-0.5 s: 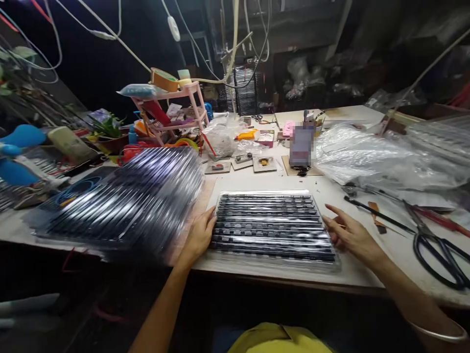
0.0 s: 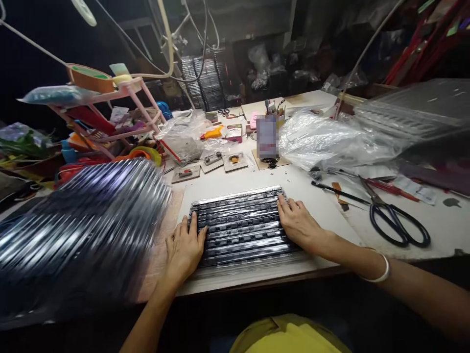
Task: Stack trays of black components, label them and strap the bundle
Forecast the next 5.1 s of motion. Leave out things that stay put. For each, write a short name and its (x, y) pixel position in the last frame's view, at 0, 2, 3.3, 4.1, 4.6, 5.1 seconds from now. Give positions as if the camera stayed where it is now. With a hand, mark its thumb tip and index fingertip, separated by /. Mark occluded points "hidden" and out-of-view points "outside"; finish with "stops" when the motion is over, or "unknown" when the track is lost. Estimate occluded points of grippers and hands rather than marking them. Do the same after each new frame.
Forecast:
clear tray filled with black components: (241, 230) (266, 242) (243, 233) stops
clear ribbed plastic tray cover: hidden hidden (243, 231) (243, 201) (228, 164) (162, 125)
left hand: (204, 228)/(193, 214) (166, 264)/(174, 246) (193, 237)/(193, 221) (169, 243)/(170, 229) (145, 244)/(148, 215) (116, 219)/(110, 198)

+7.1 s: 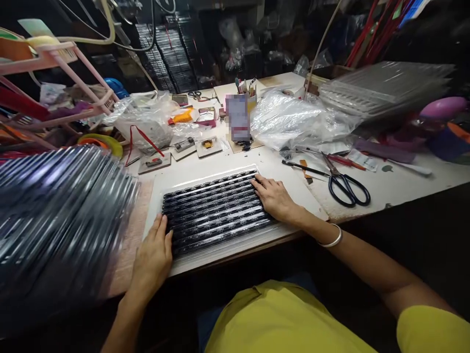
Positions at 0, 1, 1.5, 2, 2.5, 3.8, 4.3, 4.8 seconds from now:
clear tray filled with black components: (216, 212) (228, 230) (217, 214) (219, 214) (221, 215) (220, 203) (277, 233) (353, 265)
clear ribbed plastic tray cover: (216, 210) (228, 225) hidden hidden hidden hidden hidden hidden
left hand: (170, 230)/(167, 214) (137, 251)/(152, 232) (159, 214)/(159, 226) (210, 219)/(196, 191) (211, 209)/(198, 188) unknown
right hand: (259, 190)/(251, 181) (296, 200)/(280, 191) (251, 185)/(265, 190) (216, 209)/(212, 185) (221, 190)/(216, 176) (254, 206)/(252, 188) (352, 277)/(331, 258) (402, 257)/(394, 254)

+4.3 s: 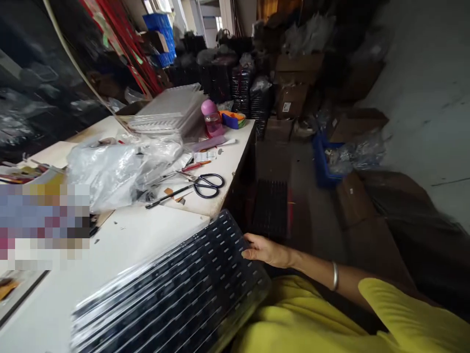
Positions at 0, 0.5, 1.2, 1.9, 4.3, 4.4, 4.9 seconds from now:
clear tray filled with black components: (173, 299) (260, 223) (271, 207) (271, 205) hidden hidden hidden
right hand: (241, 254)/(236, 246) (271, 189)/(270, 190) (269, 178)/(272, 179) (261, 198)/(258, 189) unknown

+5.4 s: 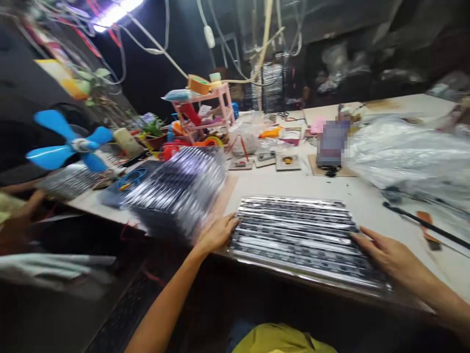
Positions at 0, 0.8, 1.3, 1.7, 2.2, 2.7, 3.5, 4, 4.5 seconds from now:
clear tray of black components with gaps: (297, 235) (287, 225) (292, 225) stops
clear ribbed plastic tray cover: (297, 233) (290, 220) (288, 213) (227, 141) (201, 166) (243, 150) stops
clear plastic bag of small black parts: hidden hidden hidden hidden (446, 154) (446, 154) (451, 153) (468, 156) outside
small black plastic component: hidden hidden hidden hidden hidden (290, 191) (297, 179) (287, 188) (284, 186)
left hand: (242, 219)/(244, 217) (240, 217)/(239, 209) (233, 212)/(231, 201) (195, 193)/(190, 184) (187, 190)/(183, 173) (290, 192)/(294, 193) (301, 178)/(290, 178) (290, 187)/(287, 184) (285, 184)/(285, 181)
right hand: (355, 235)/(355, 233) (346, 238)/(339, 221) (350, 237)/(346, 216) unknown

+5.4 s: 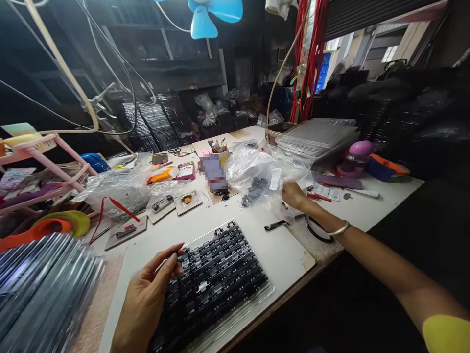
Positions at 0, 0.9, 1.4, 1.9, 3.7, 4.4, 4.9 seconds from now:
clear plastic bag of small black parts: (263, 182) (274, 192) stops
small black plastic component: (180, 252) (173, 319) (210, 300) (227, 293) (226, 319) (224, 327) (233, 323)
small black plastic insert: hidden hidden (274, 261) (272, 261) (230, 313) (228, 324) (236, 319)
left hand: (177, 258)/(180, 247) (172, 319)/(172, 303) (213, 309)/(206, 292) (230, 301)/(223, 288) (230, 332)/(232, 301) (225, 335)/(232, 316) (228, 337)/(236, 319)
right hand: (273, 191)/(272, 188) (279, 209)/(286, 211) (273, 265)/(274, 263) (275, 266)/(268, 261) (237, 319)/(238, 308) (235, 319)/(232, 328) (236, 324)/(242, 319)

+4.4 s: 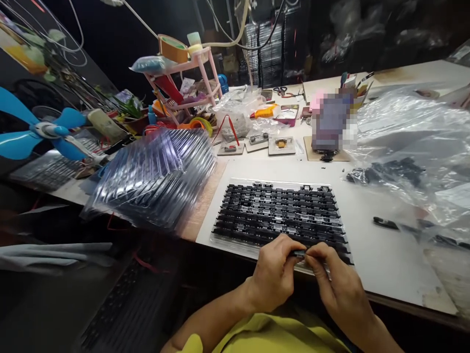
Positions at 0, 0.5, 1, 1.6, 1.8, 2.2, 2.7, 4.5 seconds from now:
small black plastic component: (299, 254) (309, 258) (307, 252) (311, 254) (316, 260) (313, 269) (293, 199) hidden
small black plastic insert: (303, 255) (313, 259) (311, 252) (315, 254) (318, 261) hidden hidden hidden
left hand: (296, 258)/(309, 254) (300, 262)/(316, 259) (308, 257)/(306, 255) (306, 258)/(317, 252) (302, 263)/(323, 259) (303, 273)/(324, 268) (291, 205)/(302, 202) (298, 220)/(304, 220)
right hand: (313, 258)/(308, 261) (312, 262)/(317, 263) (318, 239)/(315, 251) (317, 258)/(319, 263) (313, 264)/(311, 262) (309, 272)/(314, 287) (355, 254)/(339, 247) (451, 227)/(440, 220)

